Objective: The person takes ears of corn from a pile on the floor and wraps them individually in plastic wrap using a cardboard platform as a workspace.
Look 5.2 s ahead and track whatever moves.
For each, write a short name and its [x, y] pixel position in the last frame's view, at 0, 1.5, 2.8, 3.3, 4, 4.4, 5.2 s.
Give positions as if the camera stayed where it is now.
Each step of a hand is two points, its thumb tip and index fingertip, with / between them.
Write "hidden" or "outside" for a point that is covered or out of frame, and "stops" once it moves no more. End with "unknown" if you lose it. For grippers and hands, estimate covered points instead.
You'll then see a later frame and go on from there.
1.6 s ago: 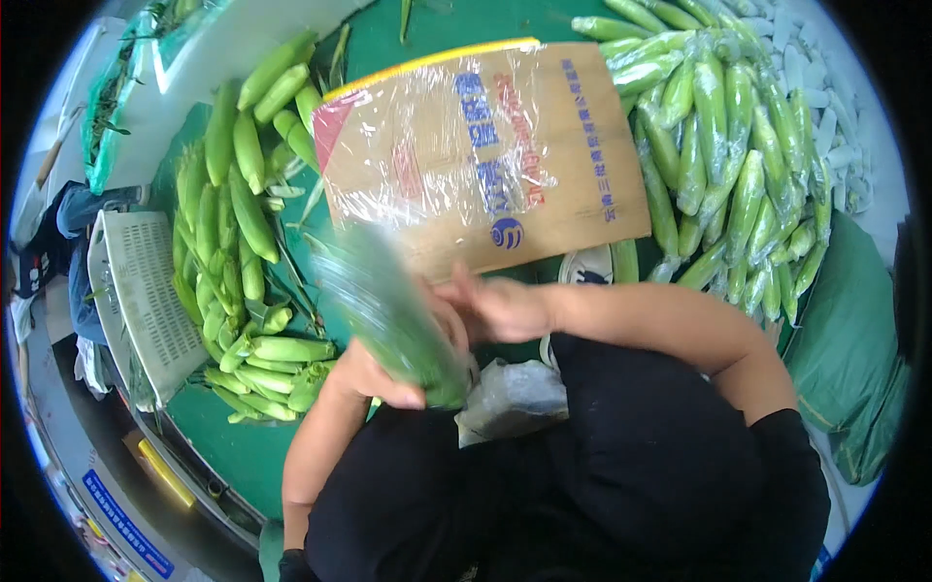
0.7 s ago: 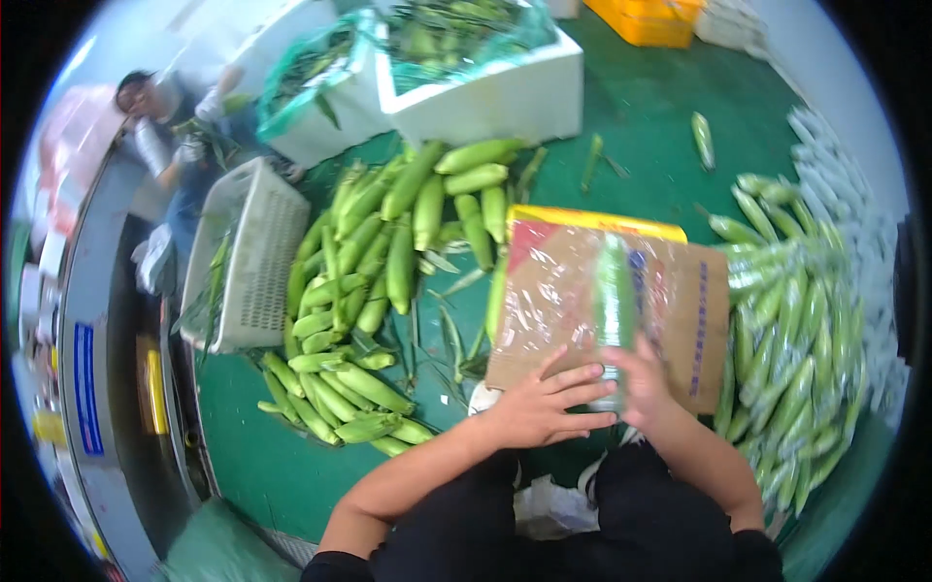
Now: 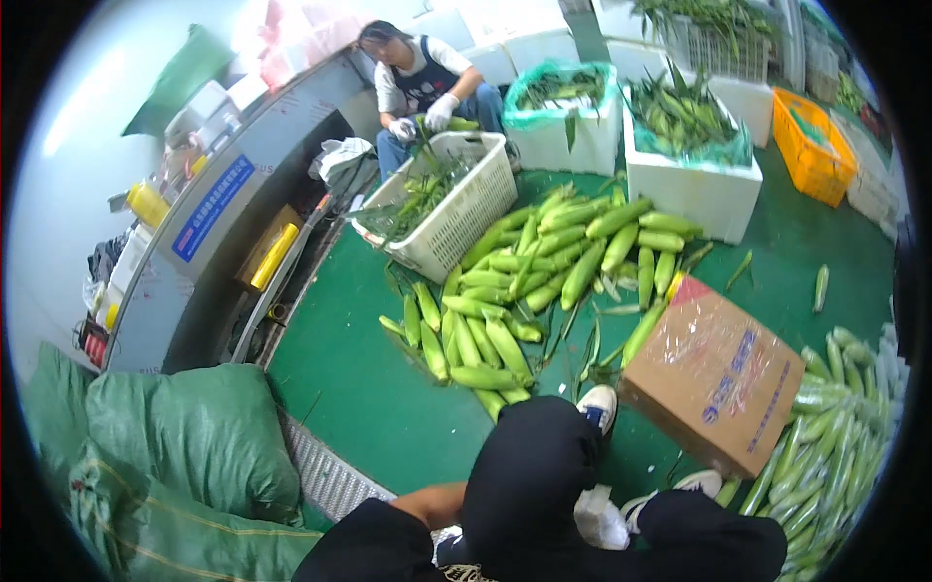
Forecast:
cardboard plastic-wrap box: [714, 375] [699, 372] [690, 363] [700, 362] [689, 359] [688, 355] [700, 353]
ear of corn: [644, 332] [644, 332] [644, 332] [644, 332] [644, 332] [611, 321] [700, 355]
clear plastic wrap film: [696, 346] [696, 346] [696, 346] [709, 352] [682, 349] [682, 349] [719, 361]
left hand: [511, 459]/[510, 449] [561, 360]/[560, 356] [628, 322]/[620, 292] [617, 338]/[635, 323] [587, 344]/[591, 326] [600, 343]/[598, 326] [672, 360]/[696, 337]
right hand: [700, 502]/[699, 499] [756, 438]/[762, 443] [720, 414]/[758, 413] [736, 429]/[738, 419] [726, 466]/[727, 464] [723, 458]/[725, 458] [733, 451]/[736, 447]

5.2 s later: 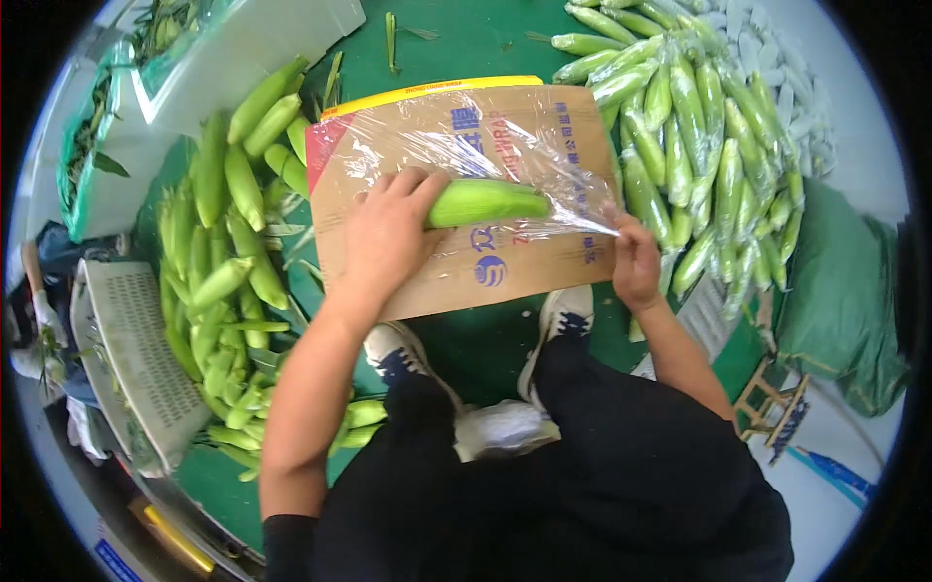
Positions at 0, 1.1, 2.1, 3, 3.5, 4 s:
ear of corn: [463, 202] [447, 216] [461, 169] [439, 168] [450, 230] [416, 153]
clear plastic wrap film: [488, 157] [449, 152] [504, 153] [426, 141] [429, 159] [448, 117]
left hand: [434, 233]/[433, 179] [424, 264]/[414, 187] [436, 210]/[428, 159] [377, 234]/[376, 222] [456, 222]/[438, 191] [403, 81]/[378, 61]
right hand: [613, 234]/[612, 228] [513, 212]/[516, 198] [638, 173]/[618, 164] [478, 196]/[475, 146] [482, 256]/[469, 205] [449, 180]/[445, 128]

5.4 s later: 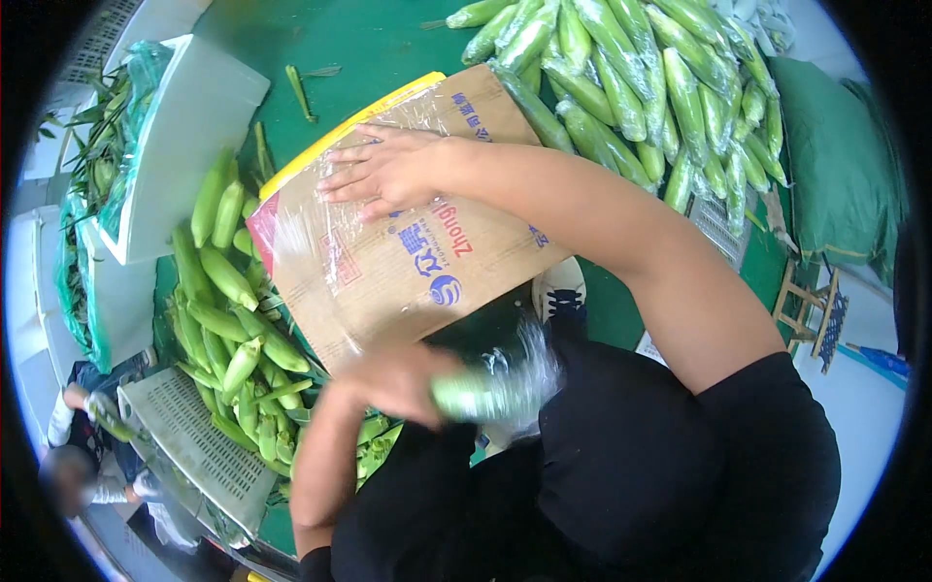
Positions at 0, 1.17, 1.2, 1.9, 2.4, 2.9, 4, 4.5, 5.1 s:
ear of corn: [469, 394] [641, 93] [639, 79] hidden hidden hidden hidden hidden hidden
ear of corn: hidden [209, 362] [214, 363] [334, 198] [326, 202] [393, 255] [421, 295] [390, 432] [351, 327]
clear plastic wrap film: [357, 196] [357, 196] [357, 196] [414, 148] [352, 214] [355, 188] [362, 208] stops
left hand: [444, 419]/[466, 374] [253, 378]/[223, 348] [256, 384]/[225, 352] [372, 210]/[349, 161] [324, 297]/[297, 264] [399, 280]/[372, 255] [402, 343]/[411, 278] [418, 480]/[442, 413] [256, 319]/[302, 319]
right hand: [366, 218]/[329, 198] [682, 102]/[671, 99] [687, 95]/[681, 94] [471, 149]/[469, 163] [391, 199]/[353, 166] [432, 272]/[393, 234] [358, 253]/[323, 244] [367, 311]/[338, 307] [439, 324]/[379, 265]

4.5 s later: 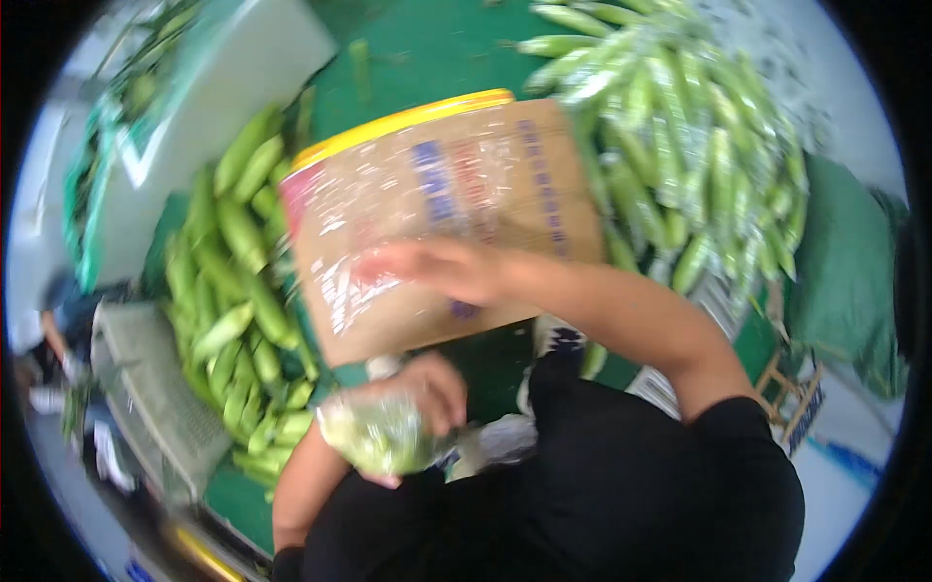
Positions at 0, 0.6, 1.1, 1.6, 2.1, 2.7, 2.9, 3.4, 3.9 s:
ear of corn: [379, 431] [371, 321] [679, 226] [727, 306] hidden hidden hidden hidden hidden
ear of corn: [223, 330] [223, 330] [227, 328] [411, 197] [407, 214] [386, 206] [402, 235] [385, 169] [428, 242]
clear plastic wrap film: [400, 218] [400, 218] [400, 218] [431, 217] [395, 200] [386, 189] [383, 196] [411, 145] [378, 182]
left hand: [407, 486]/[451, 426] [270, 286]/[318, 298] [221, 359]/[209, 331] [403, 239]/[379, 176] [407, 246]/[405, 190] [324, 281]/[324, 268] [285, 300]/[288, 292] [386, 103]/[351, 78] [410, 253]/[412, 212]
right hand: [394, 309]/[360, 296] [453, 336]/[415, 266] [671, 163]/[658, 157] [498, 240]/[516, 245] [429, 190]/[433, 175] [438, 222]/[429, 174] [456, 257]/[451, 211] [419, 220]/[412, 152] [431, 262]/[452, 221]

